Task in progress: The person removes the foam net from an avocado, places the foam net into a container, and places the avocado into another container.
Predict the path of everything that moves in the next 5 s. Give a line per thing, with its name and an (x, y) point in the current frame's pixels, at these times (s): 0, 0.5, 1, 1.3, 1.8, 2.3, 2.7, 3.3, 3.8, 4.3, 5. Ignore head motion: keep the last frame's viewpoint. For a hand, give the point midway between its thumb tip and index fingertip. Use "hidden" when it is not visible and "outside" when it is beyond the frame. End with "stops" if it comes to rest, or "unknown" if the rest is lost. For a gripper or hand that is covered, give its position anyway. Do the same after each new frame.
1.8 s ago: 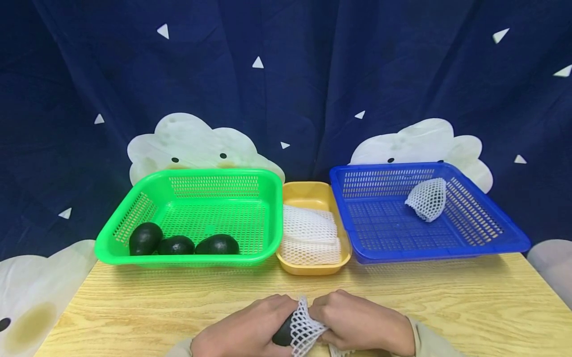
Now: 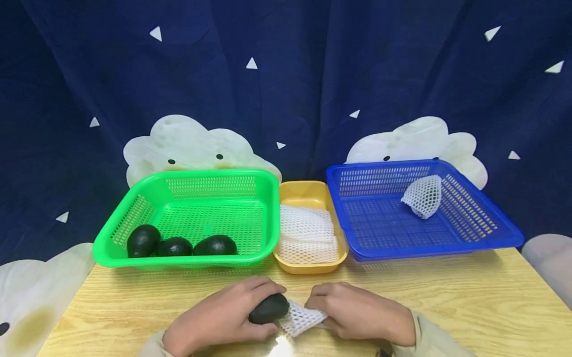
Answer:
dark avocado: (269, 308) (260, 294) (259, 281) (250, 259) (247, 244) (241, 230) (248, 226) (255, 224) (259, 229) stops
left hand: (284, 309) (275, 291) (274, 279) (267, 260) (262, 246) (251, 228) (256, 224) (262, 224) stops

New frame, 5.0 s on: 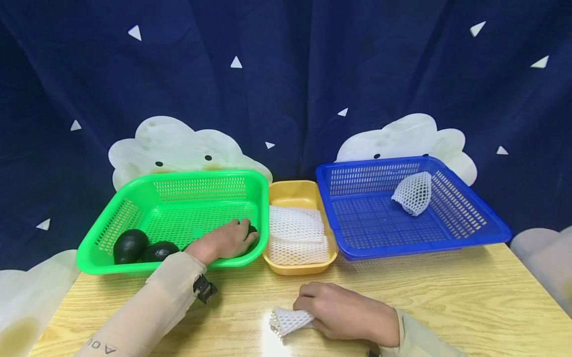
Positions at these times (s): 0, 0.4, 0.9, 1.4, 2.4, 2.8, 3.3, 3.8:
left hand: (255, 228) (255, 228) (257, 226) (253, 225) (252, 235) (259, 247) (269, 263) (279, 281)

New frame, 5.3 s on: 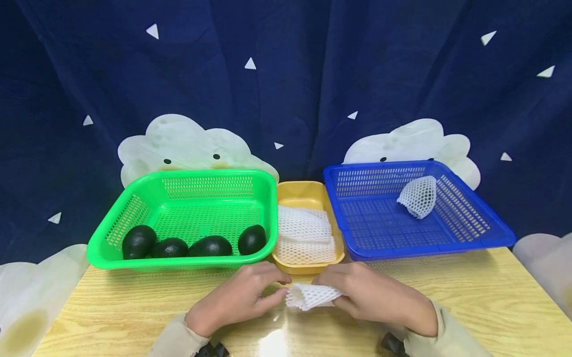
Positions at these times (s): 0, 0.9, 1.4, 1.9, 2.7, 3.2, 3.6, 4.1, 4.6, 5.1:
white foam net: (311, 296) (301, 248) (296, 226) (293, 219) (294, 226) (292, 235) (291, 240) (294, 241) (305, 244) (305, 244)
right hand: (323, 294) (318, 240) (311, 222) (308, 216) (299, 223) (298, 233) (298, 239) (303, 241) (313, 232) (331, 217)

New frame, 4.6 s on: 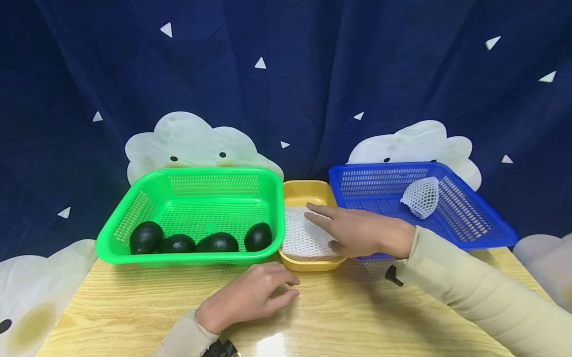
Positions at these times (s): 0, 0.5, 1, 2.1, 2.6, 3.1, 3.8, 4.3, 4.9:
right hand: (320, 230) (337, 215) (361, 192) (420, 175) (421, 182) (423, 184) unknown

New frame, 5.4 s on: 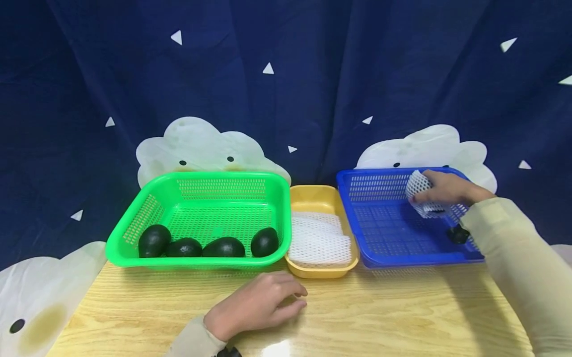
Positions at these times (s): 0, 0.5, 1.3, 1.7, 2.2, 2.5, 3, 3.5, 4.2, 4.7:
dark avocado: (427, 192) (417, 193) (390, 202) (382, 207) (366, 223) (361, 229) (347, 266) (343, 293) (337, 317) (333, 316)
white foam net: (425, 193) (415, 194) (389, 203) (380, 208) (364, 223) (358, 229) (344, 266) (340, 293) (336, 317) (332, 316)
left hand: (307, 299) (308, 301) (310, 302) (310, 302) (309, 302) (309, 302) (310, 300) (309, 299) (312, 305) (313, 311)
right hand: (416, 189) (405, 190) (384, 205) (375, 209) (360, 226) (355, 234) (346, 266) (343, 294) (341, 316) (339, 313)

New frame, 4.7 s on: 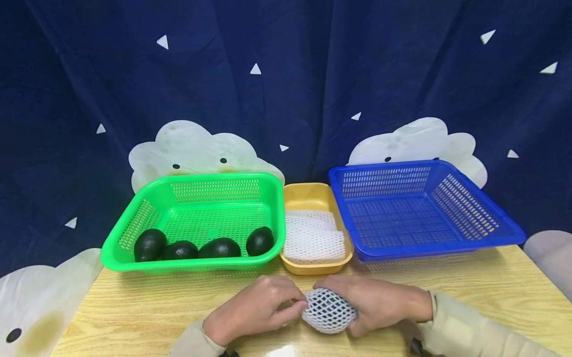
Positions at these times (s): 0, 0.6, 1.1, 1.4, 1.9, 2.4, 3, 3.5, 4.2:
dark avocado: (330, 310) (326, 311) (321, 308) (317, 306) (313, 304) (309, 304) (308, 305) (307, 306) (304, 307)
white foam net: (328, 310) (325, 311) (321, 309) (319, 307) (319, 306) (314, 307) (313, 308) stops
right hand: (335, 307) (330, 305) (323, 306) (320, 305) (316, 304) (314, 303) (310, 308) (313, 309) (318, 301)

